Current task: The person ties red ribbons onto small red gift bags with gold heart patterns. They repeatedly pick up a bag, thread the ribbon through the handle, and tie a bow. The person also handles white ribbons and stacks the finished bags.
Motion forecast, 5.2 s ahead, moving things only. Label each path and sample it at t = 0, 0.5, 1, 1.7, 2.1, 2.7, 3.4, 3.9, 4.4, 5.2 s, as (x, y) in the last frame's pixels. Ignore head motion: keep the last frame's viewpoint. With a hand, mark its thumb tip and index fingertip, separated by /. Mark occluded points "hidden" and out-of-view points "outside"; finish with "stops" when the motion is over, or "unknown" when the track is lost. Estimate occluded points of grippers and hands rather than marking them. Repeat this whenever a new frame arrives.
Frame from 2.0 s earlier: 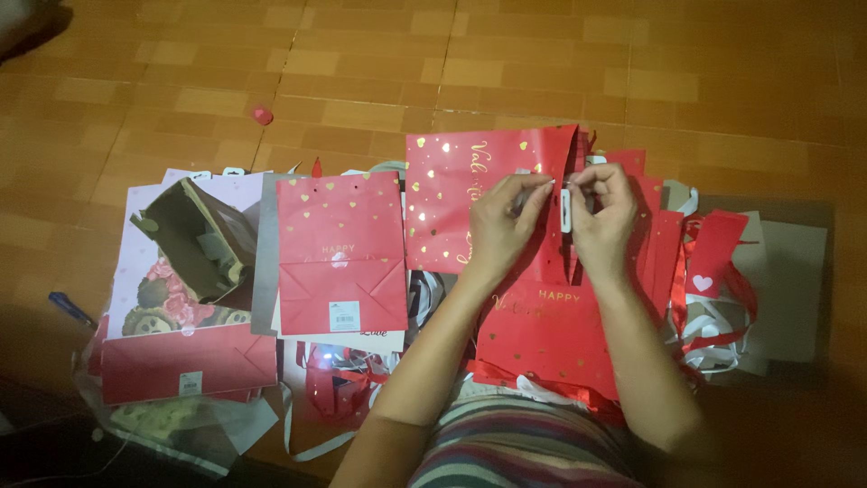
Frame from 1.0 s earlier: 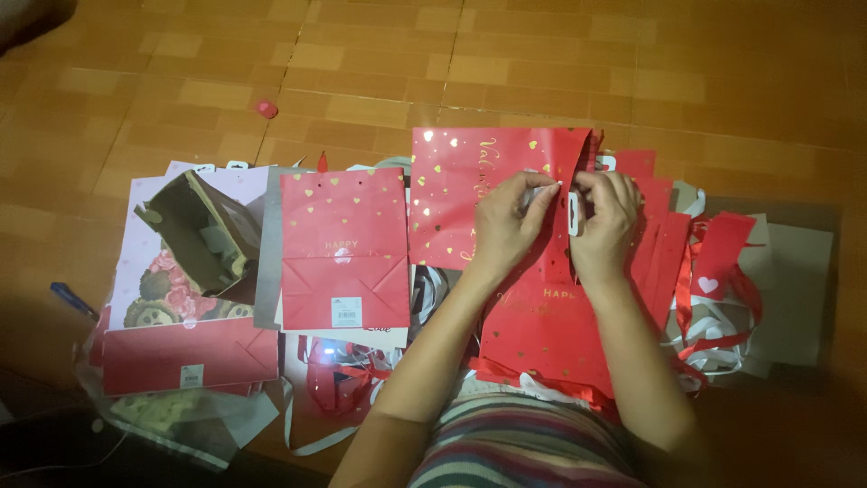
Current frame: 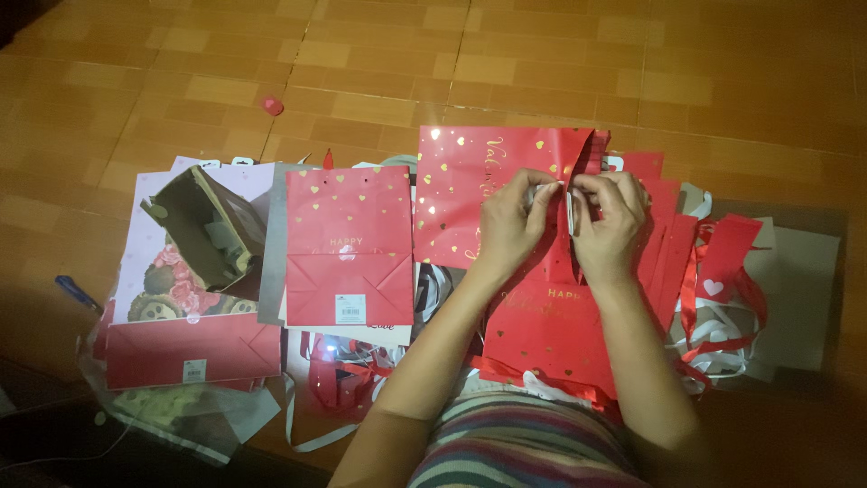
red gift bag with gold hearts: (504, 198) (503, 199) (501, 199) (506, 200) (525, 190) (522, 202) (515, 213) (515, 209) (515, 212) (510, 216)
white ribbon handles: (535, 194) (542, 192) (541, 194) (546, 190) (563, 204) (564, 191) (556, 214) (554, 218) (550, 155) (545, 174)
left hand: (552, 184)/(548, 182) (561, 185)/(557, 175) (554, 185)/(547, 184) (551, 185)/(545, 182) (527, 187)/(539, 160) (568, 221)/(584, 190) (583, 218)/(576, 218) (567, 228)/(573, 215) (580, 196)/(576, 138) (573, 204)/(571, 195)
right hand: (572, 191)/(579, 185) (577, 192)/(582, 183) (571, 192)/(576, 185) (594, 182)/(592, 177) (621, 193)/(619, 185) (619, 234)/(606, 231) (561, 249)/(588, 188) (569, 244)/(590, 188) (569, 254)/(617, 176) (599, 212)/(598, 194)

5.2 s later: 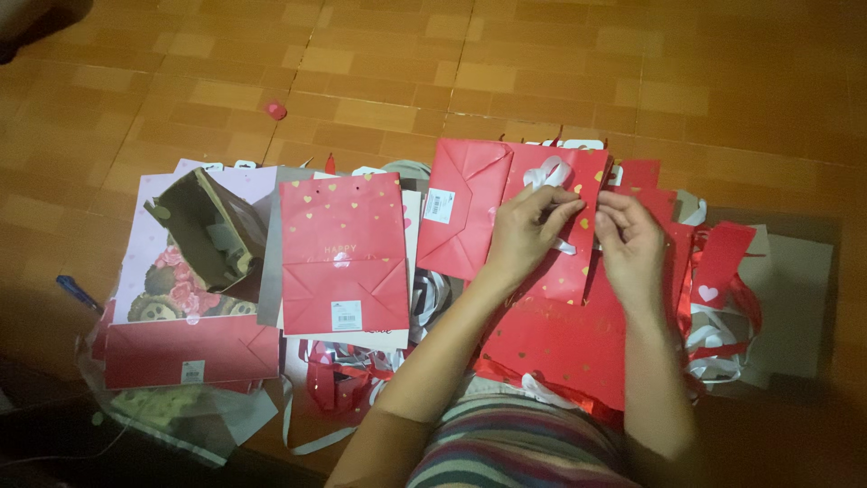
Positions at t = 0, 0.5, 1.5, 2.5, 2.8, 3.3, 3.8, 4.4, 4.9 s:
white ribbon handles: (547, 176) (549, 177) (550, 178) (550, 181) (550, 177) (551, 179) (571, 206) (548, 174) (544, 183)
left hand: (575, 205)/(573, 197) (569, 204)/(573, 192) (567, 203)/(570, 194) (573, 206)/(574, 194) (570, 204)/(570, 197) (561, 205)/(572, 195) (585, 273)/(585, 244) (574, 214)/(562, 209) (572, 222)/(561, 215)
right hand: (600, 214)/(600, 196) (591, 207)/(595, 200) (593, 212)/(596, 203) (598, 212)/(602, 205) (595, 211)/(600, 203) (613, 204)/(609, 197) (611, 208)/(622, 198) (614, 213)/(601, 207) (590, 232)/(590, 210)

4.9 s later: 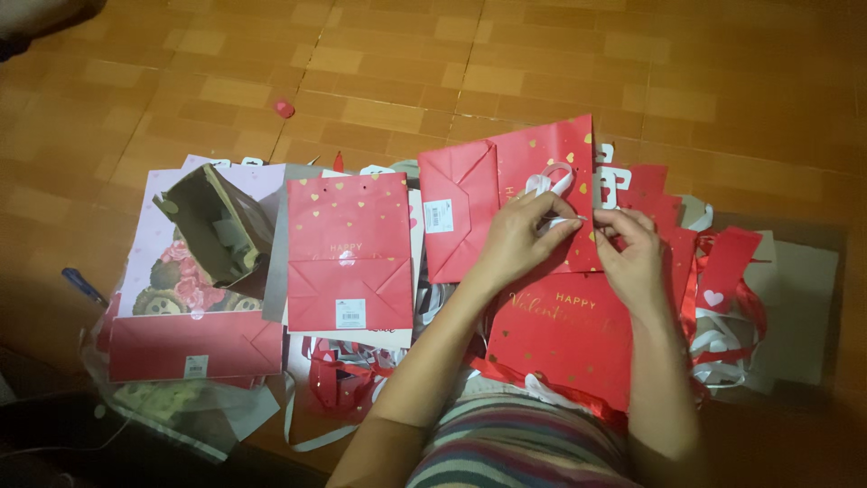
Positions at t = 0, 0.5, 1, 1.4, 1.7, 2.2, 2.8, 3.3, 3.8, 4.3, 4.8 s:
left hand: (578, 224)/(567, 217) (578, 225)/(567, 217) (577, 225)/(566, 217) (576, 227)/(567, 218) (576, 226)/(569, 218) (574, 223)/(566, 217) (570, 222)/(564, 218) (570, 222)/(563, 217) (576, 228)/(569, 218) (574, 227)/(567, 221) (563, 214)/(557, 211)

